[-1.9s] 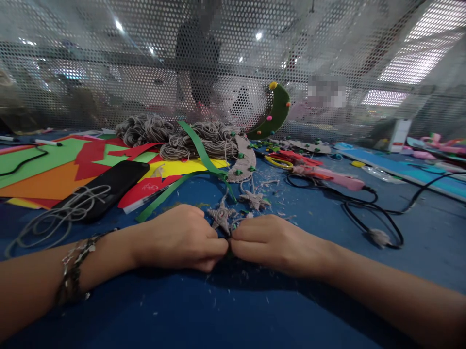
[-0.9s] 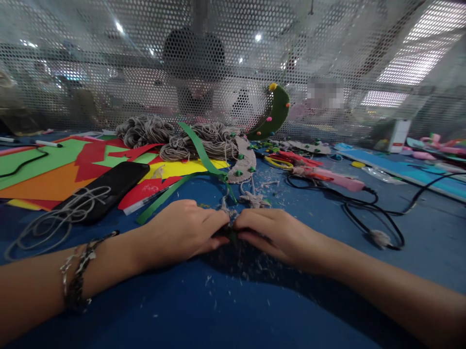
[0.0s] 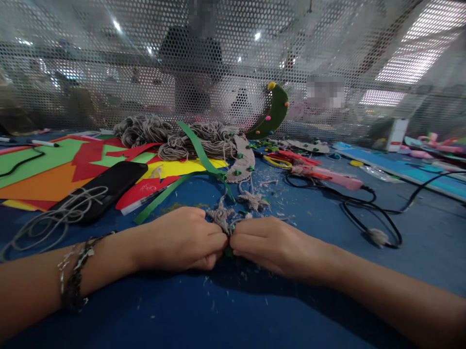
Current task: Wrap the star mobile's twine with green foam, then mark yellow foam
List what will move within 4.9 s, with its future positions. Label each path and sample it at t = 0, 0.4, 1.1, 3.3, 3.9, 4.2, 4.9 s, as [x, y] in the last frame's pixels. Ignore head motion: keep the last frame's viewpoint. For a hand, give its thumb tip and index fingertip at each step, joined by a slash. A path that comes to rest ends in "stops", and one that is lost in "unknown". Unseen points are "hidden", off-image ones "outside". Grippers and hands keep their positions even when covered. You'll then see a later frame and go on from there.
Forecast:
pink hot glue gun: [323, 174] [323, 174] [323, 174] [349, 148] [270, 175] [263, 180] [264, 179]
small green foam roll: [229, 250] [229, 252] [230, 234] [221, 219] [200, 199] stops
left hand: [215, 244]/[206, 255] [215, 248]/[205, 254] [229, 239]/[212, 237] [221, 221]/[225, 221] [200, 200]/[202, 198] stops
right hand: [239, 248]/[247, 264] [237, 251]/[243, 263] [239, 236]/[237, 237] [345, 150]/[359, 162] [282, 193]/[279, 169] [277, 194]/[271, 176] [283, 188]/[274, 176]

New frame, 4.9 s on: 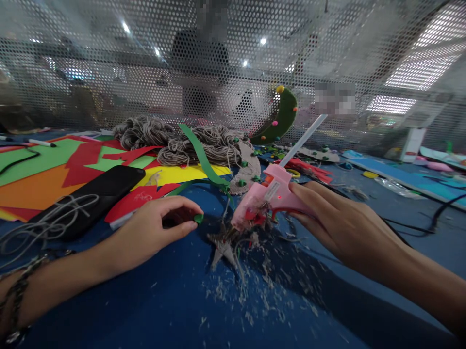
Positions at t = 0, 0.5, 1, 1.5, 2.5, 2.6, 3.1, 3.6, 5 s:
pink hot glue gun: [272, 195] [277, 195] [295, 194] [336, 179] hidden hidden hidden hidden [447, 175]
small green foam roll: [198, 219] [201, 222] [208, 227] [219, 235] [225, 240] [225, 241] [226, 244] hidden [224, 240]
left hand: [198, 222]/[200, 215] [201, 225]/[204, 219] [206, 231]/[206, 220] [216, 237]/[219, 233] [223, 244]/[230, 239] [221, 244]/[230, 241] [219, 252]/[229, 246] [217, 256]/[230, 241] [184, 202]/[189, 179]
right hand: [297, 210]/[285, 193] [297, 213]/[289, 195] [291, 216]/[293, 187] [302, 199]/[317, 196] [304, 193]/[331, 195] [305, 193]/[331, 195] [305, 194]/[329, 193] [306, 193]/[329, 193] [342, 183]/[362, 189]

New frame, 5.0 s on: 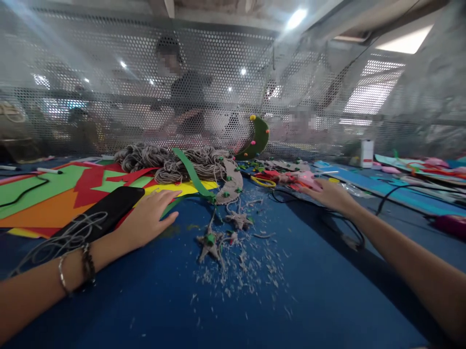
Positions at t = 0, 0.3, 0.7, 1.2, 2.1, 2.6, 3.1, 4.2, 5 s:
pink hot glue gun: [304, 180] [294, 187] [309, 199] stops
long green foam strip: [173, 204] [175, 204] [185, 194] [186, 191] [207, 212] [198, 217] [177, 252] [197, 225] [198, 226]
left hand: [178, 211]/[181, 193] [175, 209]/[178, 202] [173, 203]/[171, 204] [165, 182]/[167, 179] [190, 220]/[193, 170] [191, 217]/[198, 218] [200, 224]/[190, 275] [202, 230]/[193, 231] [201, 232]/[192, 227]
right hand: [298, 188]/[313, 192] [292, 193]/[297, 193] [304, 182]/[303, 181] [197, 239]/[187, 221] [226, 216]/[225, 223] [239, 209]/[235, 208] [186, 263]/[179, 237] [206, 231]/[203, 238] [205, 234]/[202, 226]

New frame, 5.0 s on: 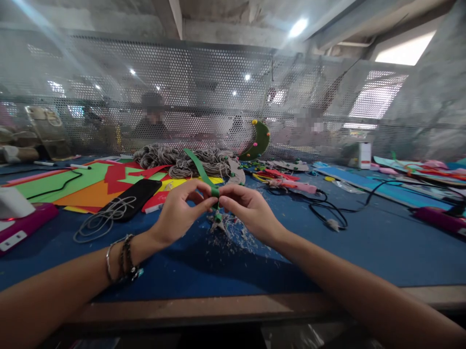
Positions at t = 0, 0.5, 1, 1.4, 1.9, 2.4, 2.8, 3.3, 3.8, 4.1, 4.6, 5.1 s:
long green foam strip: [215, 193] [216, 194] [217, 194] [216, 195] [216, 196] [218, 194] [215, 197] [218, 190] [220, 193] [222, 197] [224, 211] [221, 202]
left hand: [216, 199]/[209, 197] [216, 201]/[214, 189] [213, 193]/[214, 192] [209, 193]/[211, 190] [209, 192]/[210, 187] [215, 203]/[215, 193] [216, 201]/[209, 203] [206, 182]/[196, 189] [214, 196]/[205, 199] [219, 200]/[214, 195] [219, 201]/[220, 200] [222, 203]/[220, 198]
right hand: [219, 199]/[216, 196] [220, 198]/[218, 201] [220, 199]/[217, 199] [218, 202]/[214, 201] [221, 197]/[211, 198] [224, 195]/[213, 199] [222, 196]/[212, 200] [230, 188]/[229, 194] [222, 196]/[219, 198] [223, 197]/[223, 199] [223, 197]/[225, 213] [221, 198]/[222, 211]

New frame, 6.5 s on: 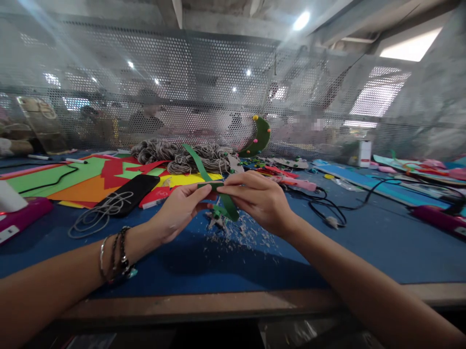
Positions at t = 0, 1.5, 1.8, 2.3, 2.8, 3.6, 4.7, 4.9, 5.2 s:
long green foam strip: [226, 203] [228, 202] [229, 202] [229, 202] [229, 209] [227, 199] [239, 199] [244, 221] [233, 216]
left hand: [213, 187]/[217, 188] [220, 207]/[219, 213] [220, 205]/[219, 215] [219, 204]/[220, 205] [221, 210]/[225, 203] [218, 198]/[218, 194] [216, 197]/[217, 205] [215, 198]/[220, 197] [222, 204]/[223, 197]
right hand: [230, 194]/[217, 194] [222, 205]/[221, 201] [224, 200]/[229, 203] [224, 200]/[224, 202] [226, 200]/[221, 203] [224, 195]/[221, 199] [223, 193]/[223, 200] [222, 198]/[223, 199] [221, 200]/[225, 198]

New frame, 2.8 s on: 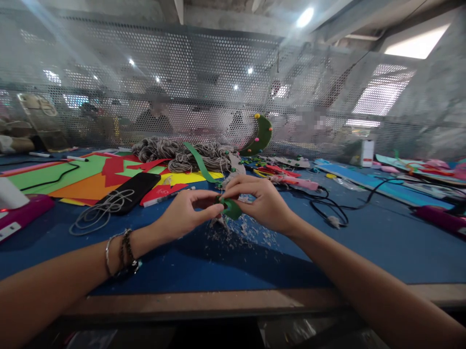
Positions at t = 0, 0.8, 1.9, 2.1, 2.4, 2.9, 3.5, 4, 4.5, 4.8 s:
long green foam strip: [231, 207] [228, 198] [241, 198] [246, 220] [235, 215] [238, 207] [245, 215] [253, 212] [246, 210] [226, 185]
left hand: [223, 208]/[227, 202] [219, 197]/[220, 193] [218, 195]/[218, 203] [217, 196]/[222, 196] [223, 203]/[224, 196] [219, 194]/[216, 201] [219, 201]/[219, 209] [219, 201]/[219, 201] [221, 201]/[222, 195] [222, 205]/[224, 188]

